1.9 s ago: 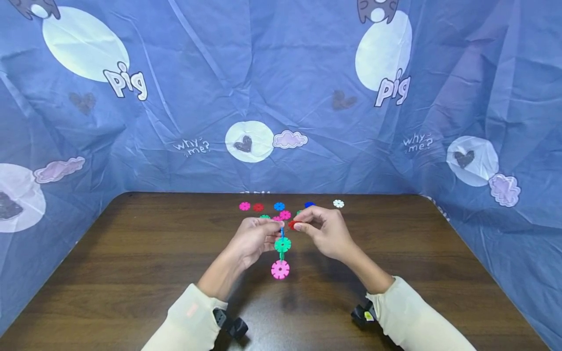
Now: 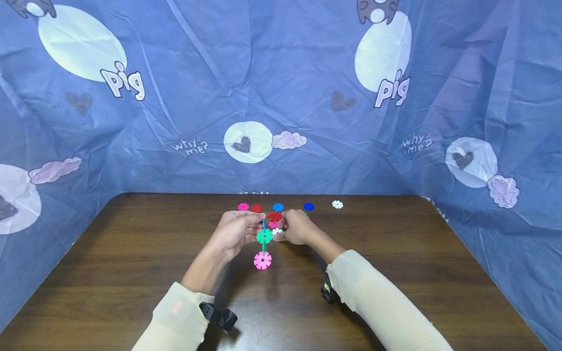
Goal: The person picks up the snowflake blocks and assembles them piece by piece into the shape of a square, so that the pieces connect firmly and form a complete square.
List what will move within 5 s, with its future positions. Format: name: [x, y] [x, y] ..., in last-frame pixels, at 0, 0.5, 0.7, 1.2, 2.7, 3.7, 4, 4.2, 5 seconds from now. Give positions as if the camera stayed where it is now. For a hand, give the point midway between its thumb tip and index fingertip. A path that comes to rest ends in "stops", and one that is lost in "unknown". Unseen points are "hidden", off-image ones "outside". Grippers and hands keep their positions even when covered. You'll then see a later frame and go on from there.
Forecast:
snowflake block chain (pink, green, blue, brown): [264, 236] [264, 235] [266, 236] [267, 238] [270, 250] [270, 252] [271, 251] [274, 250] [276, 256]
red snowflake block: [274, 217] [273, 216] [274, 217] [275, 218] [279, 230] stops
white snowflake block: [278, 231] [289, 225] [292, 215] [289, 218] [290, 229] stops
left hand: [264, 216] [263, 215] [264, 216] [266, 217] [270, 227] [269, 229] [270, 227] [272, 223] [279, 229]
right hand: [275, 231] [286, 220] [290, 211] [288, 212] [287, 222] [285, 225] [287, 223] stops

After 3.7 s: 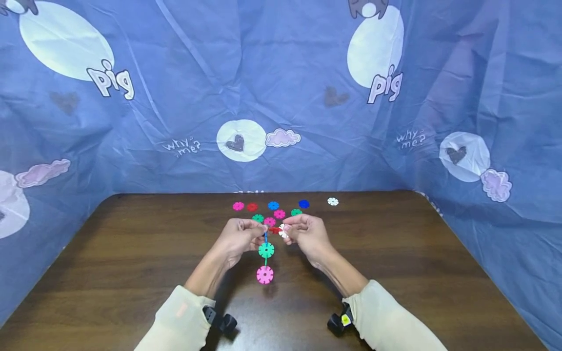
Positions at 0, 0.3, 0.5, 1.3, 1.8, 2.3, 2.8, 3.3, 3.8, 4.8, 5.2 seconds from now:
red snowflake block: [275, 230] [276, 228] [277, 228] [275, 229] [265, 223] [263, 224] [263, 222] [263, 222] [266, 224] stops
white snowflake block: [284, 231] [286, 228] [286, 228] [283, 227] [274, 223] [273, 221] [272, 221] [273, 221] [275, 223] [280, 231] [280, 227]
green snowflake block: [297, 213] [297, 213] [297, 213] [297, 213] [297, 213] [295, 213] [297, 213] [289, 213] [287, 219] [286, 228] [287, 223]
left hand: [265, 227] [266, 226] [267, 222] [274, 228] [266, 223] [265, 222] [265, 222] [265, 222] [268, 224] [276, 228] [275, 226]
right hand: [281, 223] [282, 221] [283, 221] [283, 219] [293, 212] [295, 207] [292, 212] [285, 211] [282, 218] [284, 225] [285, 220]

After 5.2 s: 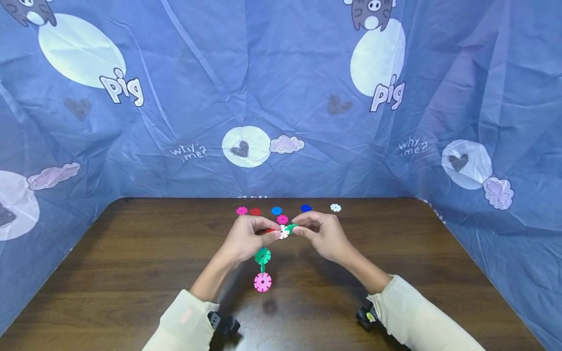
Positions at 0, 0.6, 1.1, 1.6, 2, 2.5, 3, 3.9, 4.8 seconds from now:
snowflake block chain (pink, green, blue, brown): [263, 255] [278, 273] [282, 275] [276, 267] [277, 264] [276, 265] [276, 264] [276, 267] [272, 272]
red snowflake block: [272, 230] [271, 248] [272, 250] [263, 245] [262, 244] [262, 244] [261, 243] [263, 245] [265, 249]
white snowflake block: [284, 232] [281, 240] [280, 242] [270, 236] [268, 234] [268, 234] [267, 233] [270, 236] [273, 239]
green snowflake block: [291, 228] [286, 231] [284, 232] [273, 225] [271, 223] [271, 224] [269, 223] [275, 225] [278, 230]
left hand: [279, 231] [277, 234] [276, 236] [267, 231] [264, 229] [265, 229] [264, 229] [267, 231] [271, 234]
right hand: [289, 225] [285, 227] [284, 226] [287, 219] [283, 215] [283, 220] [280, 221] [281, 211] [281, 217]

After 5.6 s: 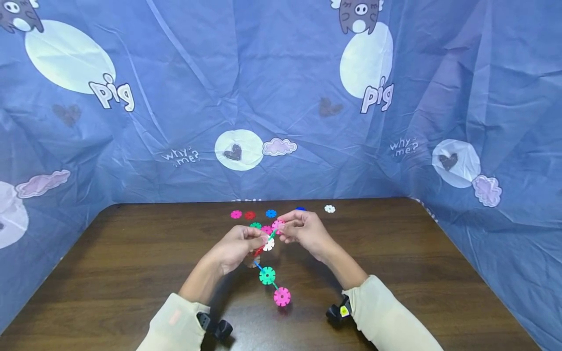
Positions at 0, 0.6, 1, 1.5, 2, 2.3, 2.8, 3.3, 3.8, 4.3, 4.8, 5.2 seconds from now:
snowflake block chain (pink, green, blue, brown): [267, 276] [265, 272] [265, 272] [264, 272] [265, 272] [266, 271] [276, 269] [280, 270] [288, 273] [283, 281] stops
red snowflake block: [260, 251] [256, 249] [255, 248] [255, 249] [255, 249] [256, 249] [261, 249] [264, 251] [268, 257] [263, 264] stops
white snowflake block: [268, 243] [264, 240] [264, 240] [264, 241] [263, 241] [265, 240] [268, 239] [270, 241] [270, 246] [265, 251] stops
white snowflake block: [329, 209] [329, 209] [330, 208] [331, 209] [330, 212] [315, 215] [290, 226] [286, 226] [282, 228] [279, 231] stops
left hand: [267, 238] [263, 235] [262, 235] [261, 236] [262, 235] [262, 235] [266, 232] [267, 228] [268, 225] [266, 230] stops
right hand: [276, 222] [319, 201] [324, 203] [325, 207] [324, 210] [311, 212] [286, 222] [281, 222] [277, 225] [275, 228] stops

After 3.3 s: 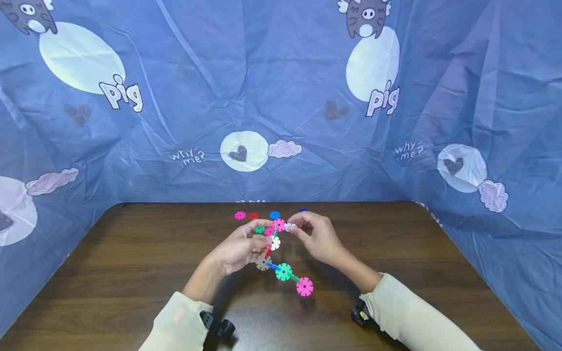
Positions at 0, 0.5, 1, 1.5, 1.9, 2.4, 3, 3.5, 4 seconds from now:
snowflake block chain (pink, green, blue, brown): [284, 272] [292, 274] [286, 283] [290, 283] [287, 283] [294, 286] [301, 284] [302, 276] [300, 245]
red snowflake block: [268, 253] [272, 259] [266, 265] [268, 267] [266, 267] [271, 271] [277, 275] [278, 270] [278, 251]
white snowflake block: [274, 243] [273, 247] [269, 252] [271, 254] [269, 255] [274, 259] [276, 261] [275, 257] [270, 239]
green snowflake block: [276, 234] [274, 237] [270, 241] [272, 244] [271, 244] [275, 247] [274, 250] [272, 247] [263, 232]
pink snowflake block: [279, 225] [274, 227] [273, 232] [275, 234] [274, 234] [277, 237] [273, 238] [269, 236] [258, 225]
white snowflake block: [290, 227] [286, 229] [283, 233] [285, 236] [283, 236] [285, 237] [281, 237] [279, 233] [265, 216]
left hand: [271, 230] [272, 227] [270, 231] [272, 233] [271, 233] [274, 237] [273, 235] [269, 232] [257, 221]
right hand: [285, 224] [281, 226] [279, 230] [280, 232] [280, 234] [281, 235] [280, 234] [282, 231] [293, 233]

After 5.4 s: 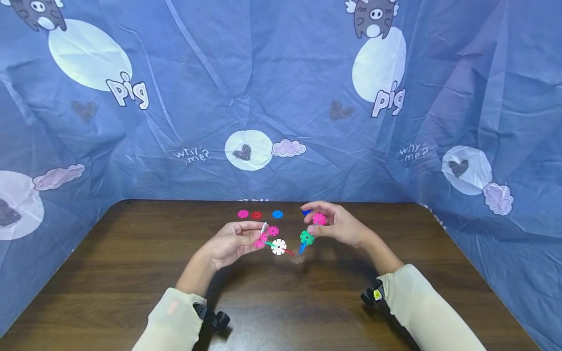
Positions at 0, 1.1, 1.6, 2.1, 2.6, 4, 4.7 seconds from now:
snowflake block chain (pink, green, blue, brown): [306, 237] [301, 246] [303, 251] [307, 253] [312, 257] [315, 261] [293, 254]
red snowflake block: [289, 253] [281, 259] [284, 262] [287, 265] [291, 269] [292, 271] [272, 264]
white snowflake block: [278, 247] [270, 251] [272, 254] [276, 255] [281, 258] [282, 260] [261, 254]
green snowflake block: [269, 244] [261, 246] [263, 248] [268, 250] [273, 252] [274, 254] [253, 247]
pink snowflake block: [260, 240] [253, 241] [255, 243] [260, 245] [264, 246] [266, 247] [246, 241]
white snowflake block: [263, 228] [258, 230] [260, 233] [265, 233] [270, 235] [273, 236] [252, 231]
dark blue snowflake block: [306, 212] [306, 212] [309, 212] [305, 208] [290, 220] [278, 228] [259, 224]
right hand: [301, 216] [304, 208] [306, 212] [301, 205] [287, 215] [275, 223] [274, 223]

